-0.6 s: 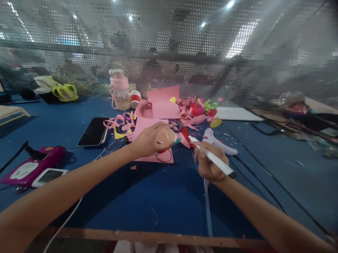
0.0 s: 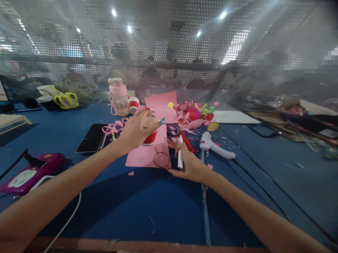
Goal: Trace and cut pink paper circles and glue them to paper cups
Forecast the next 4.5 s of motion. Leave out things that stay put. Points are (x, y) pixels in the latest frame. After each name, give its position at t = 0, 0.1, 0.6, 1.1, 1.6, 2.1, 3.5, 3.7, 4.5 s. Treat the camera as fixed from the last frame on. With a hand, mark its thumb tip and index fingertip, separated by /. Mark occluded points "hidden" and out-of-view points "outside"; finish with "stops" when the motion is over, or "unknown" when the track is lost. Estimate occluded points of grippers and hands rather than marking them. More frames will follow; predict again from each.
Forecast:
white marker pen: (180, 154) (181, 150) (176, 133) (179, 132) (178, 134) (177, 135) hidden hidden (165, 175)
red and white paper cup: (150, 134) (150, 139) (148, 144) (154, 145) (153, 149) (156, 149) (152, 152) stops
pink paper sheet with traced circles: (149, 148) (149, 148) (147, 142) (152, 141) stops
left hand: (157, 124)/(156, 116) (159, 127)/(154, 119) (152, 141)/(156, 141) (161, 155)/(171, 135) (162, 154)/(170, 144) (164, 152)/(167, 140) (162, 147)/(172, 142) (162, 145)/(170, 139) (163, 150)/(168, 142)
right hand: (170, 170)/(175, 156) (172, 159)/(174, 148) (162, 137)/(174, 133) (171, 133)/(173, 133) (170, 140)/(172, 135) (172, 140)/(173, 137) unknown

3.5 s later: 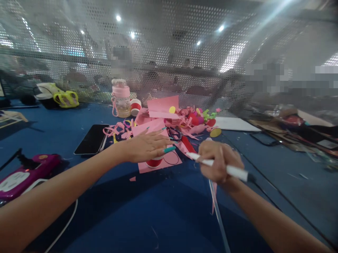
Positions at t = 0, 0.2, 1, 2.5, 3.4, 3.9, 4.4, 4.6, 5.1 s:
white marker pen: hidden hidden (168, 181) (174, 169) (179, 157) (178, 150) (176, 142) (171, 143) (174, 146)
left hand: (167, 152)/(176, 147) (167, 150)/(175, 144) (168, 154)/(172, 146) (167, 154)/(177, 148) (168, 153)/(179, 141) (168, 153)/(176, 142) (169, 154)/(175, 142) (171, 153)/(178, 135) (171, 152)/(177, 132)

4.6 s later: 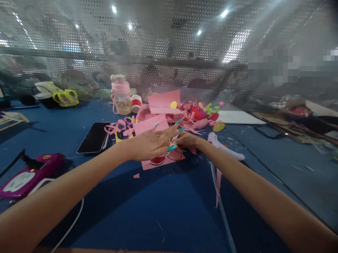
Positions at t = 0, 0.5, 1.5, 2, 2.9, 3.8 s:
white marker pen: (174, 139) (177, 142) (185, 149) (185, 165) (145, 182) (161, 186)
left hand: (175, 150)/(181, 131) (174, 149)/(180, 128) (172, 149)/(180, 137) stops

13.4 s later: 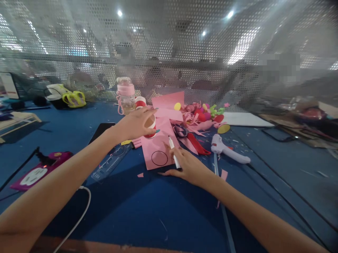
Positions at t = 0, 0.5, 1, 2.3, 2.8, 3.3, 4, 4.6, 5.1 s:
white marker pen: (174, 154) (180, 153) (178, 169) (190, 143) (195, 143) (205, 139) (211, 154) (196, 162) (187, 167)
red and white paper cup: (149, 127) (149, 126) (153, 127) (172, 148) (172, 149) stops
pink paper sheet with traced circles: (161, 144) (157, 138) (154, 154) stops
left hand: (156, 129)/(158, 109) (156, 128)/(158, 108) (161, 126)/(160, 106) (178, 151)/(181, 135) (176, 152)/(182, 135) (178, 151)/(184, 136) (169, 148)/(187, 147) (168, 147)/(185, 147) (173, 149)/(183, 145)
right hand: (164, 172)/(164, 152) (174, 158)/(171, 157) (171, 182)/(175, 180) (186, 141)/(189, 147) (189, 139)/(193, 146) (207, 132)/(201, 136) (211, 141)/(201, 155) (186, 152)/(183, 166) (176, 161)/(186, 171)

